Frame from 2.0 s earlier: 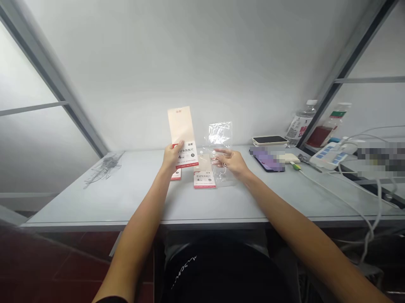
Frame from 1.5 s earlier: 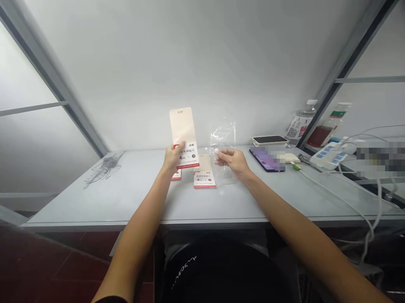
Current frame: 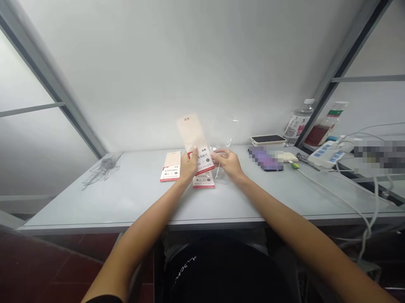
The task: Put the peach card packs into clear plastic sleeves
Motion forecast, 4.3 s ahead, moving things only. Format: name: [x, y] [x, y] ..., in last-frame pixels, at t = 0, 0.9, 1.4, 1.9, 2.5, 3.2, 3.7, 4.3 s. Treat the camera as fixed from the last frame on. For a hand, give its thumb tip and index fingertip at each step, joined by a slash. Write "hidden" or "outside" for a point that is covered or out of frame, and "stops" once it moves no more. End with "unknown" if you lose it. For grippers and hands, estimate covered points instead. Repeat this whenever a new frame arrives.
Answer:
peach card pack with red and white label: [195, 144] [205, 155] [205, 155] [211, 151] [216, 158] [217, 155] [215, 158] [207, 172]
clear plastic sleeve: [221, 151] [220, 153] [222, 159] [222, 156] [217, 158] [217, 156] [215, 158] [207, 172]
left hand: [198, 148]/[199, 157] [208, 158]/[208, 160] [206, 161]/[208, 161] [204, 152]/[209, 152] [207, 156]/[202, 155] [207, 152]/[204, 155] [210, 156]/[207, 165] [198, 156]/[189, 161]
right hand: [212, 153]/[216, 153] [214, 152]/[213, 150] [216, 152]/[214, 144] [215, 153]/[213, 152] [215, 153]/[215, 150] [215, 151]/[213, 152] [212, 154]/[210, 155] [228, 157]/[234, 159]

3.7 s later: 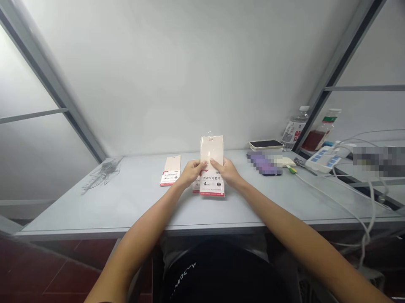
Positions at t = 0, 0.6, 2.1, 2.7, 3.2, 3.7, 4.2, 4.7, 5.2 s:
peach card pack with red and white label: [212, 165] [206, 178] stops
clear plastic sleeve: [212, 165] [206, 178] stops
peach card pack with red and white label: [171, 170] [171, 170] [211, 161] [197, 154] [186, 149] [193, 149] [186, 147] [195, 150] [197, 152]
clear plastic sleeve: hidden [232, 172] [228, 152] [221, 153] [220, 154] [217, 162] [217, 148] [219, 153] [221, 169]
left hand: [209, 162]/[206, 170] [197, 161]/[189, 166] [211, 161]/[211, 156] unknown
right hand: [210, 160]/[209, 161] [226, 162]/[233, 164] [227, 148]/[221, 143] [229, 147]/[218, 144] [230, 147]/[219, 144] [228, 149]/[221, 146] [208, 166]/[209, 159] [211, 159]/[209, 157] [216, 156]/[221, 151]

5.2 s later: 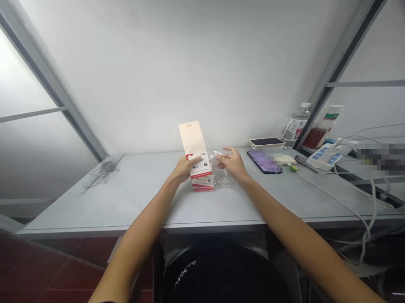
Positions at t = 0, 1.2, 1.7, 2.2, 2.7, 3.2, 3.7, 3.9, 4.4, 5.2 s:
peach card pack with red and white label: [196, 150] [184, 145] [197, 152] [202, 164] [202, 168] [204, 172] [205, 173] [204, 175] stops
clear plastic sleeve: [220, 167] [215, 160] [215, 157] [216, 160] [216, 166] [217, 170] [220, 174] stops
left hand: [203, 157]/[204, 156] [193, 149]/[194, 156] [206, 160]/[206, 160] [207, 161]/[209, 160] [204, 157]/[204, 157] [205, 160]/[208, 159] [206, 161]/[210, 160] [206, 163]/[210, 160] [204, 158]/[208, 159] [204, 161]/[207, 158]
right hand: [215, 154]/[221, 149] [212, 155]/[211, 154] [214, 153]/[217, 153] [218, 149]/[214, 153] stops

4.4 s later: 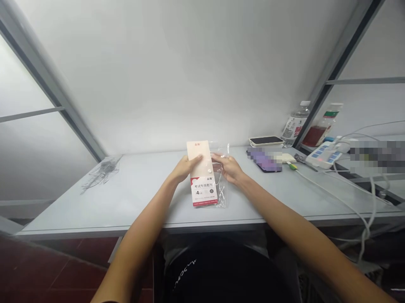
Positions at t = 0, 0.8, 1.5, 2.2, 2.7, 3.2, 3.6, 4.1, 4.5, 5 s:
peach card pack with red and white label: [202, 173] [202, 175] [205, 174] [207, 165] [209, 159] [210, 160] [211, 160] [210, 161] [209, 161] [205, 161]
clear plastic sleeve: [218, 173] [220, 175] [215, 175] [211, 165] [209, 160] [210, 160] [211, 160] [210, 161] [209, 161] [205, 161]
left hand: [204, 157]/[207, 158] [203, 160]/[207, 157] [207, 157]/[206, 153] [205, 157]/[202, 156] [205, 156]/[200, 163] [205, 154]/[208, 163] [205, 156]/[208, 164] [206, 157]/[207, 165] [207, 159]/[207, 166] [204, 157]/[198, 167]

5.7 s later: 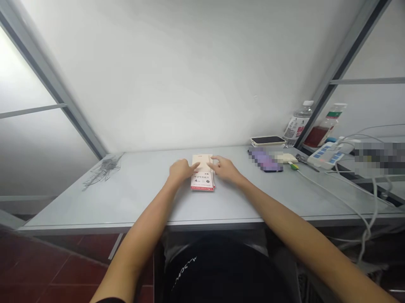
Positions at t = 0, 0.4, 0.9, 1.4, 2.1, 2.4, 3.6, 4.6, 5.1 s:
peach card pack with red and white label: [202, 172] [203, 171] [200, 171] [211, 163] [210, 165] [211, 167] [213, 170] [213, 165] [200, 159]
clear plastic sleeve: [202, 172] [203, 171] [201, 171] [211, 163] [210, 165] [211, 167] [213, 170] [213, 165] [221, 161]
left hand: [199, 163]/[189, 171] [206, 161]/[195, 171] [197, 170]/[190, 172] [204, 160]/[198, 166] [205, 160]/[203, 167] [211, 163]/[204, 168] [206, 160]/[201, 169] [205, 158]/[202, 160] [192, 150]/[190, 155]
right hand: [209, 164]/[210, 159] [209, 161]/[209, 166] [209, 170]/[214, 175] [206, 162]/[206, 167] [207, 160]/[206, 165] [210, 156]/[206, 160] [208, 166]/[207, 167] [209, 160]/[206, 160] [217, 153]/[220, 156]

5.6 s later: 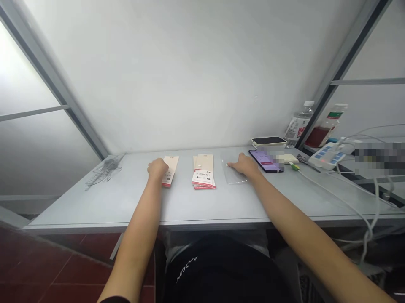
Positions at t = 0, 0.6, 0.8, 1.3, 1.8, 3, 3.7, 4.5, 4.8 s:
peach card pack with red and white label: [203, 170] [203, 170] [203, 170] [203, 170] [195, 169] [201, 162] [199, 165] [201, 158] [197, 157]
clear plastic sleeve: [203, 170] [203, 170] [203, 170] [203, 170] [200, 169] [208, 162] [209, 164] [210, 156] [207, 156]
peach card pack with red and white label: [170, 170] [160, 173] stops
left hand: [168, 168]/[165, 166] [179, 170]/[178, 166] [180, 169]/[175, 165] [185, 161]/[180, 161] [195, 166]/[190, 170] [202, 161]/[202, 166] [202, 159]/[201, 167] [198, 157]/[201, 160] [202, 155]/[198, 161]
right hand: [228, 164]/[239, 159] [214, 161]/[215, 159] [212, 163]/[213, 163] [208, 170]/[208, 169] [207, 169]/[206, 168] [204, 164]/[202, 166] [204, 166]/[202, 168] [206, 159]/[205, 156] [207, 158]/[207, 155]

